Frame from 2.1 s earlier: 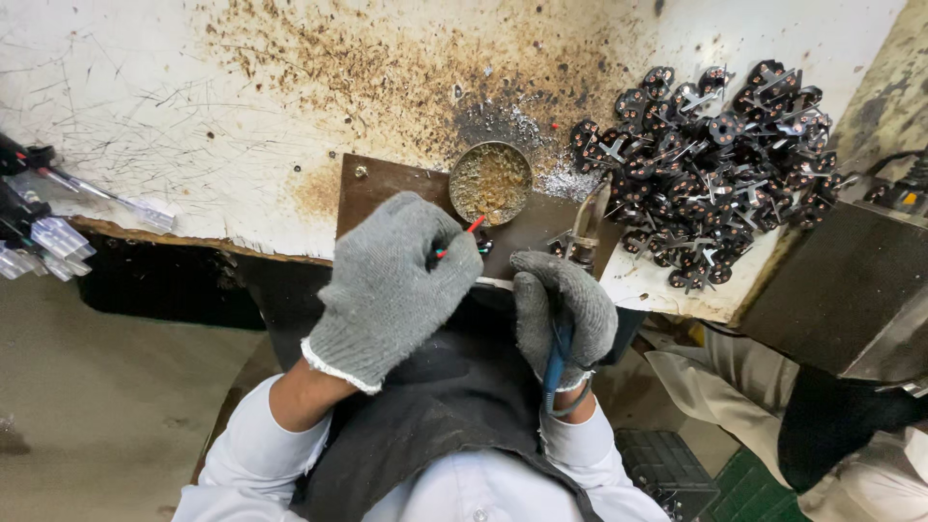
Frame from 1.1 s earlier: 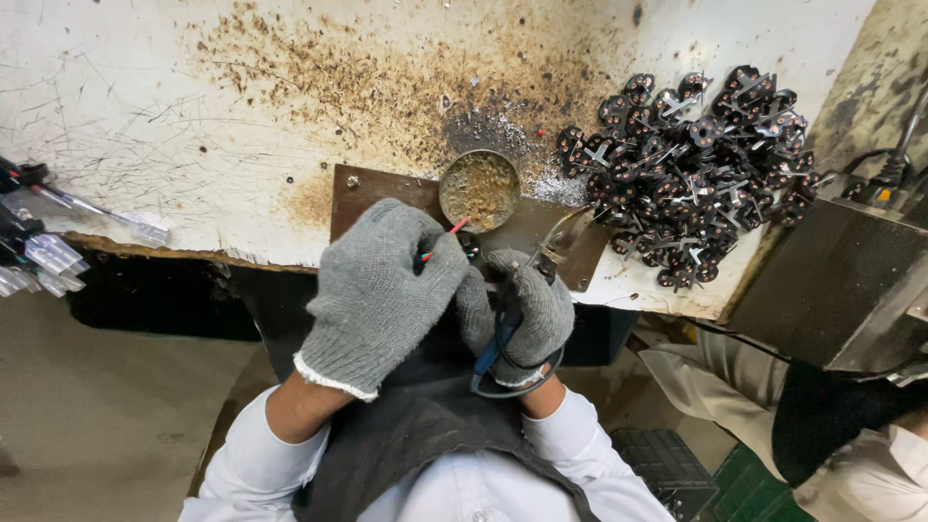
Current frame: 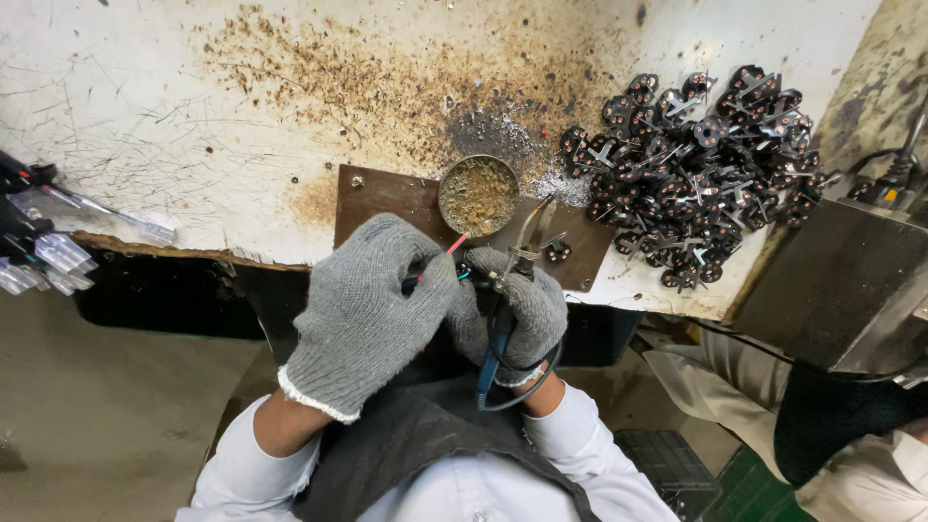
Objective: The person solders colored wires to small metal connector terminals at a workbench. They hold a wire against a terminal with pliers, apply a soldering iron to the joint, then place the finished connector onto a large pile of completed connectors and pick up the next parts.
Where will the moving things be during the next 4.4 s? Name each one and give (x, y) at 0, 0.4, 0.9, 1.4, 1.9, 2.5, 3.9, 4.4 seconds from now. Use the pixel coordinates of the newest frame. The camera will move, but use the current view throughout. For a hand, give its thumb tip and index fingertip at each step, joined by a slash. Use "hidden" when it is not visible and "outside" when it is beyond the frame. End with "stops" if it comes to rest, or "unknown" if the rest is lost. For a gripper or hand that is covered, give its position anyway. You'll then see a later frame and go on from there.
blue-handled soldering iron: (508, 297) (510, 299) (523, 306) (519, 314) (514, 316) (568, 342) (577, 349) (558, 357)
black cable with colored wires: (420, 277) (429, 272) (450, 272) (453, 291) (454, 289) (457, 284) (459, 281) (462, 278)
left hand: (448, 262)/(433, 261) (460, 264)/(444, 258) (462, 272)/(451, 264) (463, 294)/(452, 282) (465, 295)/(453, 276) stops
right hand: (451, 285)/(473, 269) (453, 290)/(480, 273) (479, 284)/(503, 284) (482, 294)/(505, 299) (482, 295)/(495, 297) (524, 327)/(526, 315) (530, 351)/(538, 320) (520, 344)/(531, 313)

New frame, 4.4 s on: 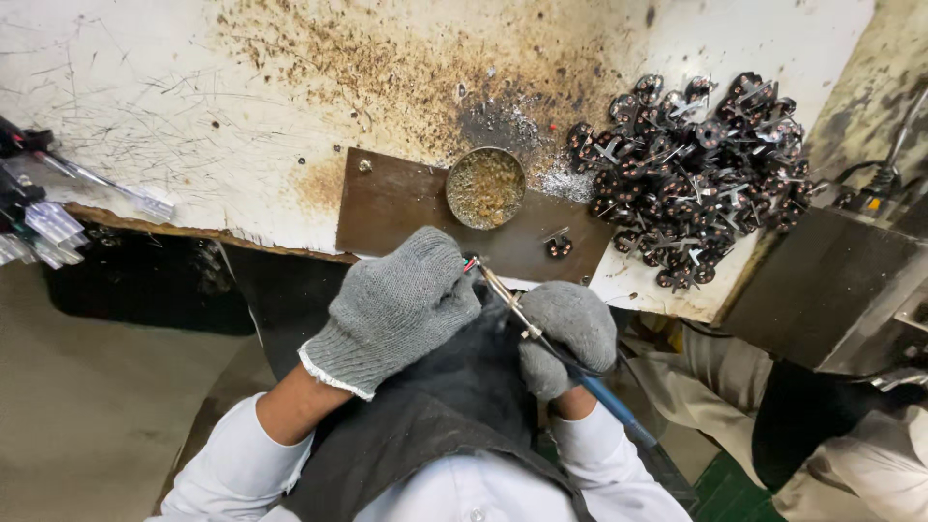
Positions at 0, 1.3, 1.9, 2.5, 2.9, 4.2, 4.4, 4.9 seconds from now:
blue-handled soldering iron: (555, 352) (640, 307) (593, 203) (559, 301) (546, 287) (600, 320) (586, 324) (593, 308)
black cable with colored wires: (464, 270) (474, 265) (425, 262) (420, 270) (419, 270) outside stops
round black connector: (473, 261) (477, 261) (438, 248) (439, 249) (437, 250) outside stops
left hand: (471, 282)/(454, 268) (477, 282)/(464, 271) (436, 264)/(416, 264) (437, 268)/(417, 268) (439, 269)/(414, 270) (14, 32)/outside (11, 25)/outside (260, 290)/(264, 287)
right hand: (518, 338)/(528, 308) (620, 308)/(637, 283) (576, 172)/(602, 139) (542, 265)/(557, 254) (523, 261)/(533, 246) (577, 298)/(597, 265) (576, 319)/(590, 298) (543, 322)/(578, 276)

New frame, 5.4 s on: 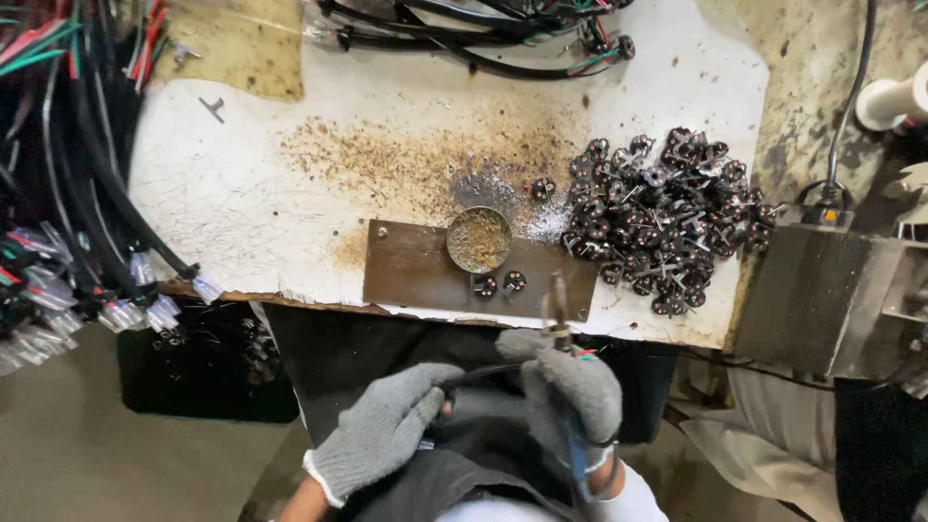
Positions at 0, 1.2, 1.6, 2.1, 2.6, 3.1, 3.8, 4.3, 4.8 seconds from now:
blue-handled soldering iron: (568, 384) (587, 339) (587, 338) (530, 355) (523, 351) (518, 363) (576, 348) (558, 358) (564, 357)
black cable with colored wires: (486, 373) (507, 347) (506, 341) (498, 350) (495, 349) (490, 329) (497, 340) (459, 368) (487, 365)
left hand: (445, 393)/(459, 368) (501, 370)/(499, 344) (496, 358)/(491, 340) (485, 352)/(482, 333) (482, 349)/(476, 323) (475, 343)/(451, 305) (486, 350)/(488, 340) (445, 377)/(461, 371) (490, 368)/(489, 369)
right hand: (515, 360)/(520, 345) (533, 355)/(577, 307) (531, 344)/(578, 301) (476, 365)/(508, 322) (478, 356)/(502, 326) (476, 358)/(491, 329) (513, 349)/(564, 314) (508, 363)/(543, 320) (510, 380)/(558, 325)

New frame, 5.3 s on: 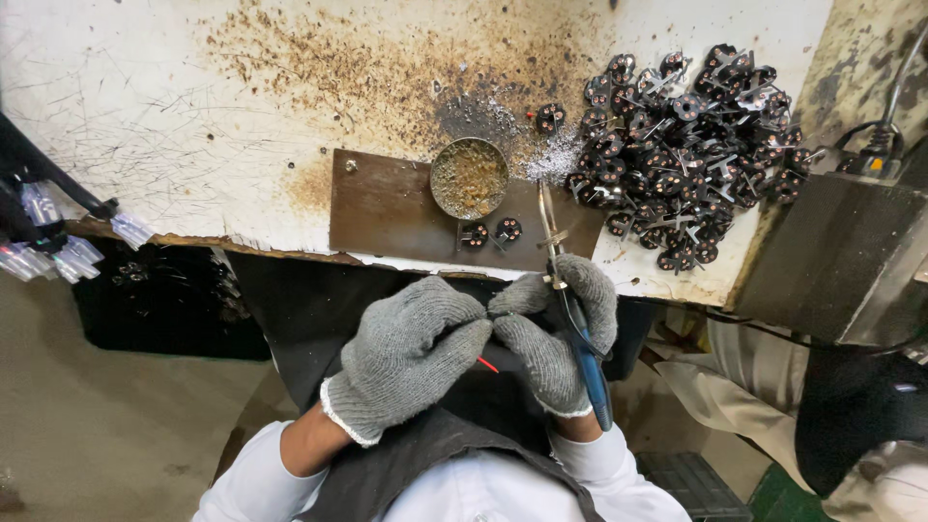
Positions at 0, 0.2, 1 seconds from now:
blue-handled soldering iron: (568, 304) (572, 303) (545, 281)
black cable with colored wires: (484, 319) (487, 317) (406, 242)
left hand: (483, 329)/(474, 315) (488, 322)/(481, 310) (454, 238)/(433, 236)
right hand: (500, 326)/(558, 266) (509, 316)/(564, 262) (515, 248)/(527, 241)

